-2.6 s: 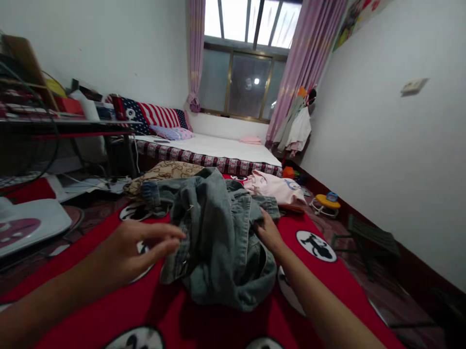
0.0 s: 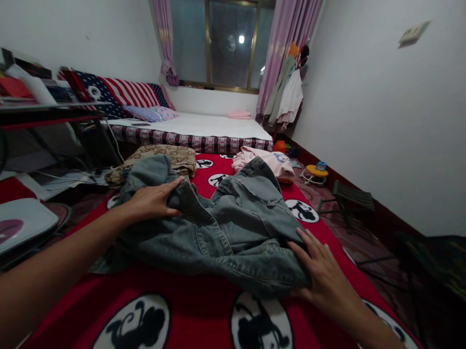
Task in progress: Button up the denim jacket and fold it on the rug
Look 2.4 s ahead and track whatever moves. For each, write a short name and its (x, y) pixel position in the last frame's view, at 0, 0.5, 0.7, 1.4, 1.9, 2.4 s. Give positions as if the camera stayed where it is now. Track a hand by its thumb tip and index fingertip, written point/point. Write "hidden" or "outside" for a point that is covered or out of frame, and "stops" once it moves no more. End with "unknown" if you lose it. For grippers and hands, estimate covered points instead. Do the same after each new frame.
blue denim jacket: (215, 231) (211, 239) (206, 225) (215, 251) (247, 166) (241, 240)
left hand: (181, 213)/(184, 181) (179, 221)/(181, 218) (208, 254)/(226, 241) (175, 206)/(180, 200) (154, 96)/(156, 106) (187, 196)/(202, 185)
right hand: (291, 284)/(284, 245) (273, 260)/(267, 228) (208, 249)/(204, 224) (248, 239)/(241, 239) (296, 152)/(293, 142) (279, 243)/(268, 231)

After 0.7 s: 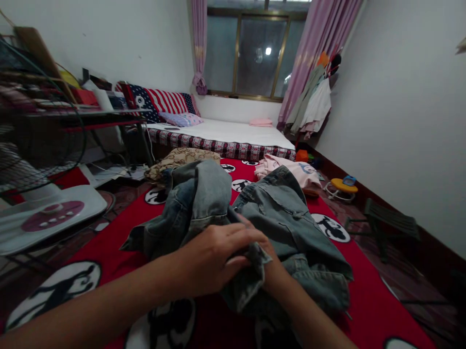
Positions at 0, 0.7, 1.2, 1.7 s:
blue denim jacket: (240, 228) (243, 254) (282, 176) (265, 248)
left hand: (247, 255)/(264, 245) (208, 206)/(210, 201) (207, 110)/(204, 118) (221, 198)/(234, 189)
right hand: (238, 251)/(234, 226) (278, 248)/(268, 247) (336, 167)/(331, 156) (307, 257)/(294, 243)

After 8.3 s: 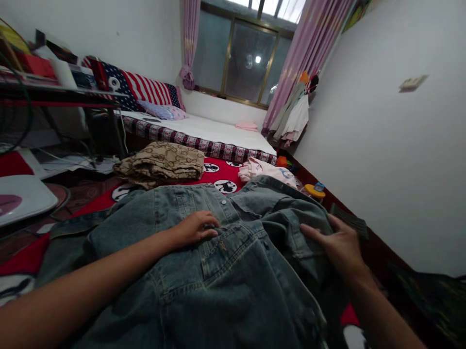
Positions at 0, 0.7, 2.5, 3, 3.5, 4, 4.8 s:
blue denim jacket: (211, 267) (203, 270) (215, 255) (197, 258) (194, 260) (197, 254) (197, 242)
left hand: (219, 234)/(218, 232) (198, 213)/(191, 192) unknown
right hand: (299, 225)/(307, 217) (272, 237)/(271, 218) (313, 228)/(313, 215) (250, 320)/(234, 298) (269, 217)/(270, 203) (286, 204)/(282, 198) (215, 251)/(214, 244)

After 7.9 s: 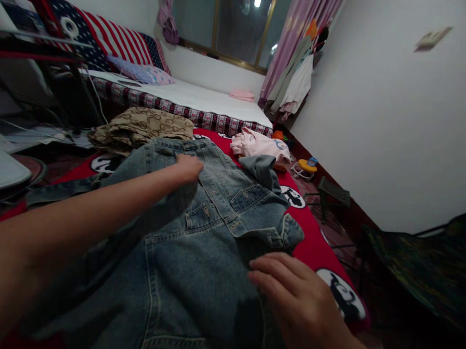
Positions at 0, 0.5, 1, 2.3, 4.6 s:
right hand: (262, 280)/(243, 278) (256, 197)/(255, 201) (261, 205)/(261, 206) (244, 197)/(241, 198) (257, 169)/(259, 178)

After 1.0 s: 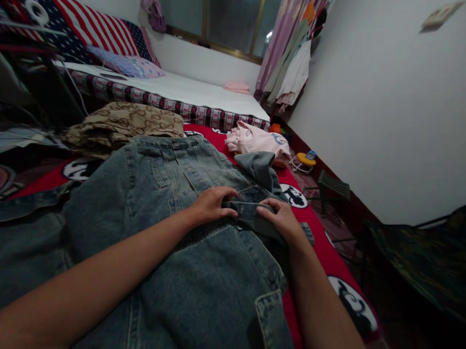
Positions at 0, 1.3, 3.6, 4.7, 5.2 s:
blue denim jacket: (178, 240) (171, 240) (175, 240) (171, 231) (169, 232)
left hand: (236, 213)/(237, 199) (236, 203)/(235, 207) (223, 207)/(222, 205) (216, 206)/(222, 194) (222, 186)/(211, 179)
right hand: (259, 210)/(259, 210) (241, 202)/(237, 202) (254, 170)/(257, 180) (231, 184)/(234, 184) (226, 191)/(224, 191)

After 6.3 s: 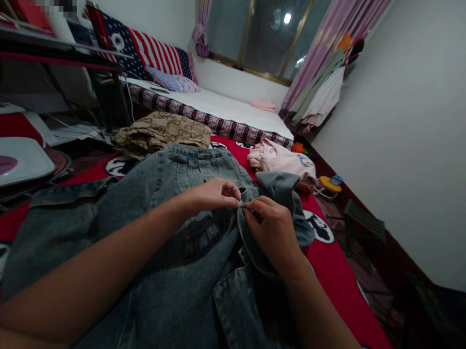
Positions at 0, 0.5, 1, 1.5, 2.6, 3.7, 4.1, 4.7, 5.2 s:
left hand: (242, 206)/(241, 202) (242, 218)/(246, 209) (242, 215)/(246, 210) (246, 215)/(253, 204) (248, 212)/(246, 190) (221, 222)/(237, 222) (229, 202)/(236, 196) (234, 206)/(239, 194) (236, 209)/(242, 199)
right hand: (246, 208)/(242, 212) (248, 217)/(247, 209) (254, 213)/(250, 216) (256, 211)/(254, 213) (252, 209)/(257, 207) (253, 208)/(260, 200) (245, 192)/(245, 195) (249, 188)/(251, 191) (250, 186)/(253, 188)

